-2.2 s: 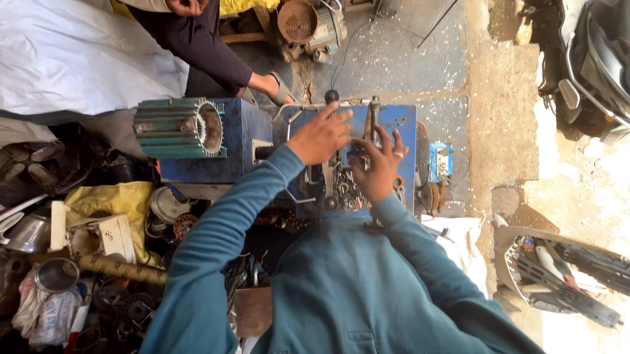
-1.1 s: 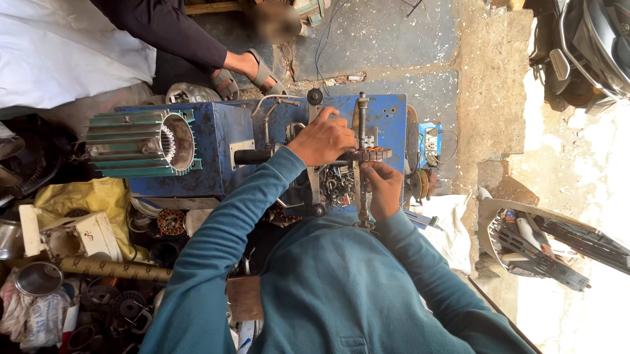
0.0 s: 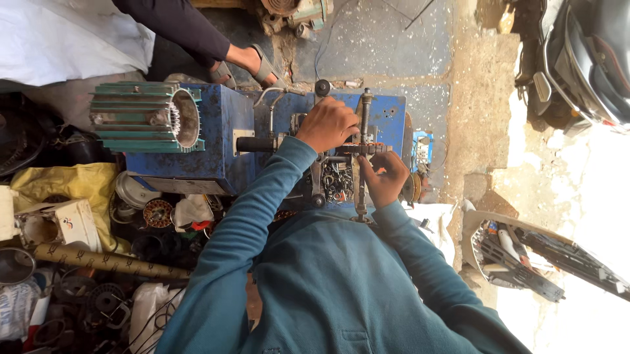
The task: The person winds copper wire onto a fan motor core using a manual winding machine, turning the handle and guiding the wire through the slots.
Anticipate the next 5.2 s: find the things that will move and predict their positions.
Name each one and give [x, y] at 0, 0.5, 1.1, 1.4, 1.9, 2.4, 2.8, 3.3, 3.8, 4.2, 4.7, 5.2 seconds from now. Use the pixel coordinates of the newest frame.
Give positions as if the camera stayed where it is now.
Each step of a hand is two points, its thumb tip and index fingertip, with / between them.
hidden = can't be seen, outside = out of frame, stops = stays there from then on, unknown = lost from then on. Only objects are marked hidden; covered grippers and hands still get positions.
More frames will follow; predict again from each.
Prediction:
round fan motor core with copper windings: [365, 148] [365, 148] [356, 152] [355, 156] [370, 157] [376, 147] [369, 141] [367, 151] [366, 140] [357, 147] [357, 147] [350, 142]
left hand: [357, 130]/[349, 125] [358, 130]/[352, 125] [345, 141]/[346, 120] [346, 173]/[345, 153] [341, 178]/[350, 173] [371, 132]/[373, 132] [356, 116]/[354, 114] [359, 107]/[354, 102] [359, 105]/[352, 101] [356, 101]/[351, 96] stops
right hand: [361, 158]/[372, 163] [377, 154]/[381, 160] [371, 140]/[361, 144] [365, 141]/[360, 144] [360, 172]/[360, 163] [367, 151]/[366, 149] [374, 147]/[369, 145] [384, 140]/[384, 140] [374, 146]/[377, 140] [384, 152]/[390, 144] [354, 183]/[372, 164] [321, 156]/[327, 150]

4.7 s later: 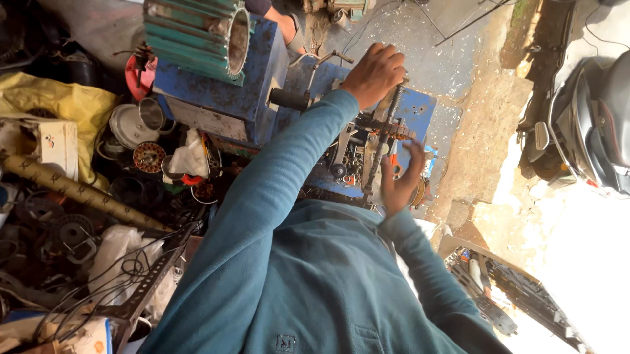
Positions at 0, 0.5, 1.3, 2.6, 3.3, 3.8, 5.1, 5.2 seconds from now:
left hand: [398, 76]/[394, 76] [399, 78]/[397, 74] [395, 71]/[393, 72] [408, 79]/[403, 75] [122, 68]/[125, 54] [132, 101]/[123, 105] [289, 162]/[284, 170] [279, 165]/[281, 160]
right hand: [384, 157]/[406, 143] [356, 125]/[363, 121] [400, 123]/[386, 117] [389, 118]/[377, 115] [417, 91]/[402, 102] [409, 90]/[393, 99] stops

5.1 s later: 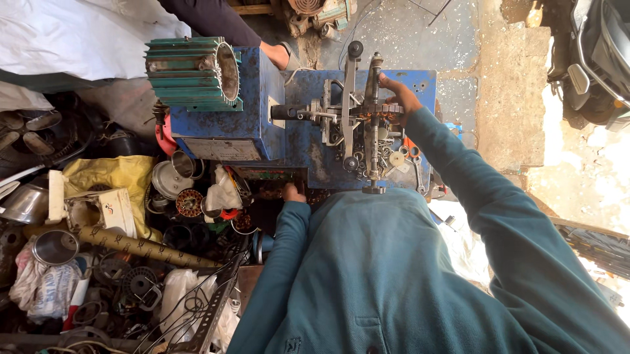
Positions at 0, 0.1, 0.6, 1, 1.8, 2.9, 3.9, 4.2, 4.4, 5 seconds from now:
round fan motor core with copper windings: [380, 108] [380, 108] [379, 107] [377, 106] [377, 113] [373, 119] stops
left hand: [299, 175]/[297, 184] [291, 180]/[293, 175] [290, 177]/[288, 177] [201, 169]/[208, 161] [175, 120]/[176, 110] [178, 120]/[180, 117] [179, 122]/[183, 117] [180, 119]/[185, 119] [178, 121]/[183, 117] [166, 123]/[168, 112]
right hand: [385, 77]/[381, 85] [385, 78]/[380, 86] [384, 76]/[381, 83] [380, 77]/[379, 80] [378, 84]/[381, 86] [380, 89]/[378, 92] [381, 91]/[383, 92] [381, 90]/[380, 89] [379, 90]/[378, 94] [374, 89]/[375, 91]

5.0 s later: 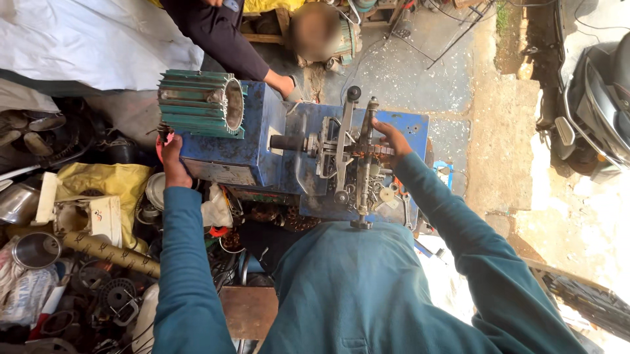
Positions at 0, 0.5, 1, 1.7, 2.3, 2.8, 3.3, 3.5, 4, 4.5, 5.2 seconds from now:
left hand: [177, 138]/[180, 128] [180, 139]/[181, 129] [180, 139]/[185, 133] [185, 139]/[190, 134] [186, 138]/[192, 137] stops

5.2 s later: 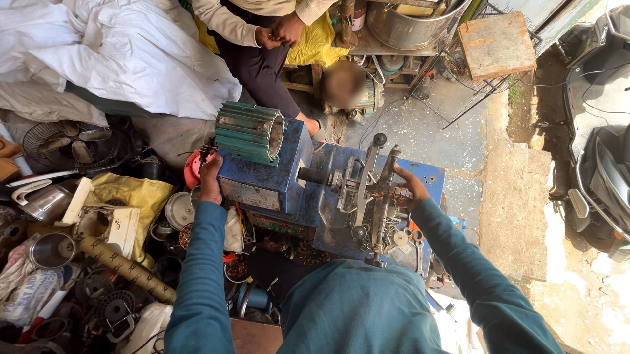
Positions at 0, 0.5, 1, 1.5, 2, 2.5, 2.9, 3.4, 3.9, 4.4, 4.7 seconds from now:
left hand: [219, 158]/[226, 158] [219, 158]/[224, 154] [213, 157]/[219, 154] [216, 159]/[221, 152] [216, 158]/[217, 157] [214, 159]/[218, 154] [214, 160]/[217, 153] stops

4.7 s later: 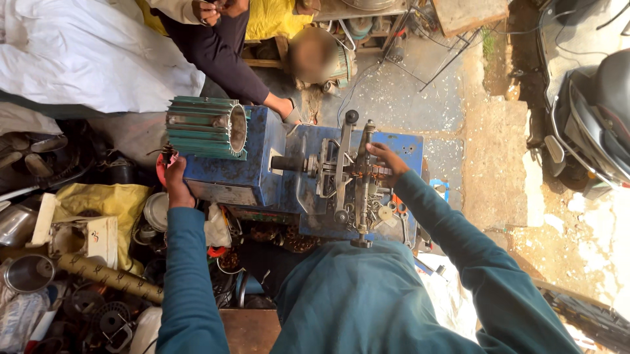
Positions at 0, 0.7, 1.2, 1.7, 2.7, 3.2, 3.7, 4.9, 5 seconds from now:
round fan motor core with copper windings: [370, 169] [371, 170] [372, 171] [371, 171] [383, 175] [379, 171] [375, 169] [384, 163] [383, 166]
metal winding handle with black knobs: [342, 166] [342, 166] [342, 166] [342, 166] [342, 166] [343, 155] [336, 149] stops
left hand: [181, 161]/[183, 151] [183, 161]/[183, 151] [182, 161]/[186, 154] [179, 159]/[184, 158] [395, 159]/[396, 152] [355, 178]/[349, 173] [370, 188]/[365, 193] [365, 193]/[365, 191] [360, 187]/[358, 187]
right hand: [372, 147]/[372, 145] [371, 149]/[373, 145] [373, 149]/[377, 146] [379, 171]/[396, 160] [370, 188]/[389, 169] [375, 177]/[388, 162] [377, 178]/[389, 159] [377, 182]/[380, 171] [378, 187]/[382, 174]

